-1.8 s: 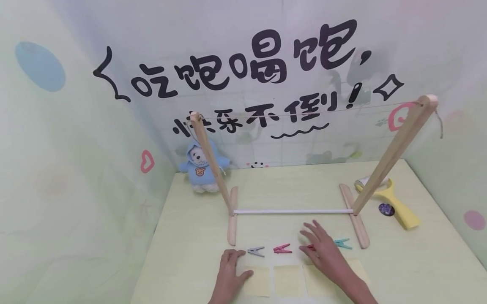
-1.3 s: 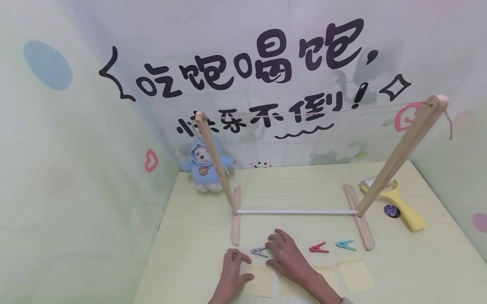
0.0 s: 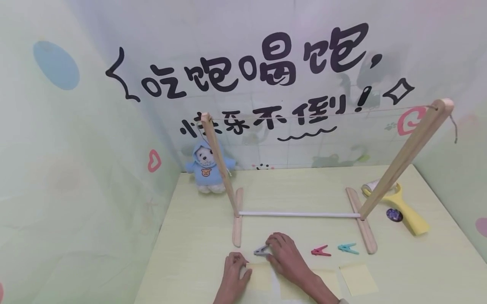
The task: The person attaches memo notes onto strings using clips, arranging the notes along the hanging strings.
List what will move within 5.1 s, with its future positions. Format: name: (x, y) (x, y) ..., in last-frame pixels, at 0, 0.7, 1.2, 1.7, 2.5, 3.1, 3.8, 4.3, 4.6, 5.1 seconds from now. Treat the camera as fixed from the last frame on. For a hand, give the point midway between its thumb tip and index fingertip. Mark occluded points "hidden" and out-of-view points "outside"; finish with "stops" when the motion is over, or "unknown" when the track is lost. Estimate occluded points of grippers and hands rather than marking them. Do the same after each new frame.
gray-lavender clip: (261, 251) (274, 223) (267, 177) (263, 120) (253, 109) (244, 114) (244, 119) stops
yellow memo note: (259, 277) (256, 250) (258, 191) (254, 143) (251, 133) stops
left hand: (253, 270) (249, 243) (249, 184) (242, 136) (239, 126) (237, 126) (239, 130) (242, 143) (262, 199) (275, 265)
right hand: (268, 252) (274, 223) (271, 179) (266, 113) (252, 102) (244, 110) (278, 121) (321, 189) (328, 206) (319, 218)

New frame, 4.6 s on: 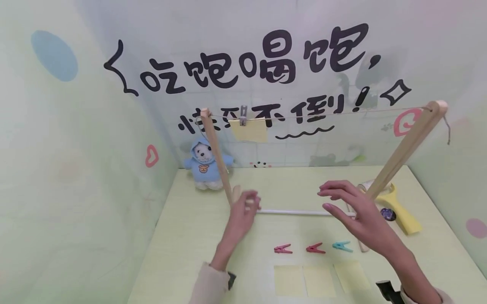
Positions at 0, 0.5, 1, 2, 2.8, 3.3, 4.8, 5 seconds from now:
pink-red clip: (282, 249) (282, 249) (283, 250) (288, 242) (307, 183) (312, 110) (288, 119) (288, 119)
yellow memo note: (288, 280) (288, 280) (288, 280) (284, 276) (281, 196) (294, 146) (291, 138) (292, 138)
left hand: (259, 196) (271, 261) (281, 275) (275, 271) (272, 193) (282, 144) (280, 132) (281, 136)
right hand: (324, 204) (315, 216) (289, 253) (289, 243) (313, 181) (319, 104) (304, 113) (325, 133)

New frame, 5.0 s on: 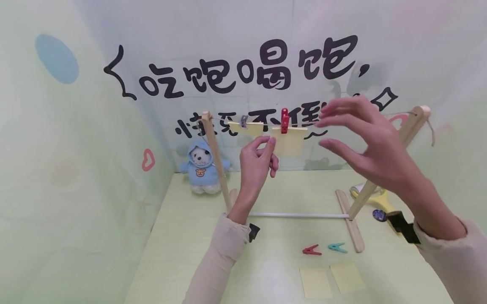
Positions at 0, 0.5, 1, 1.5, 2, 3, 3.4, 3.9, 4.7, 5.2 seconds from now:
red clip: (311, 250) (311, 250) (311, 250) (314, 249) (313, 248) (336, 220) (356, 179) (352, 117) (338, 115) (337, 116)
yellow memo note: (316, 283) (316, 283) (316, 283) (316, 283) (318, 280) (315, 250) (326, 198) (338, 148) (340, 135) (342, 135)
left hand: (278, 139) (278, 160) (302, 257) (307, 277) (305, 280) (303, 253) (310, 198) (317, 149) (318, 138) (318, 137)
right hand: (321, 135) (350, 196) (338, 230) (319, 247) (320, 250) (340, 220) (363, 179) (358, 112) (342, 109) (340, 109)

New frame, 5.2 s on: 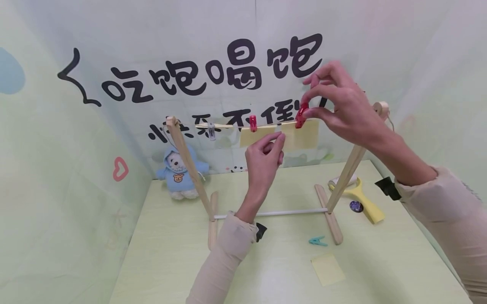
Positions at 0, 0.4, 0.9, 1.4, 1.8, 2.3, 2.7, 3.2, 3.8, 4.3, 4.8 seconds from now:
red clip: (301, 116) (296, 114) (305, 126) stops
turquoise clip: (318, 241) (318, 241) (318, 241) (318, 241) (318, 241) (318, 241) (321, 241) (320, 241) (323, 236) (352, 206) (378, 152)
yellow memo note: (301, 136) (297, 135) (299, 135) (310, 124) stops
yellow memo note: (328, 269) (328, 269) (328, 269) (328, 269) (328, 269) (328, 269) (328, 269) (335, 271) (333, 267) (332, 229) (342, 158)
left hand: (287, 136) (285, 137) (286, 138) (289, 144) (294, 162) (320, 252) (325, 269) (324, 269) (323, 265) (318, 225) (321, 156)
right hand: (305, 108) (300, 110) (323, 114) (355, 184) (348, 214) (340, 229) (333, 240) (326, 243) (330, 238) (354, 206) (383, 151)

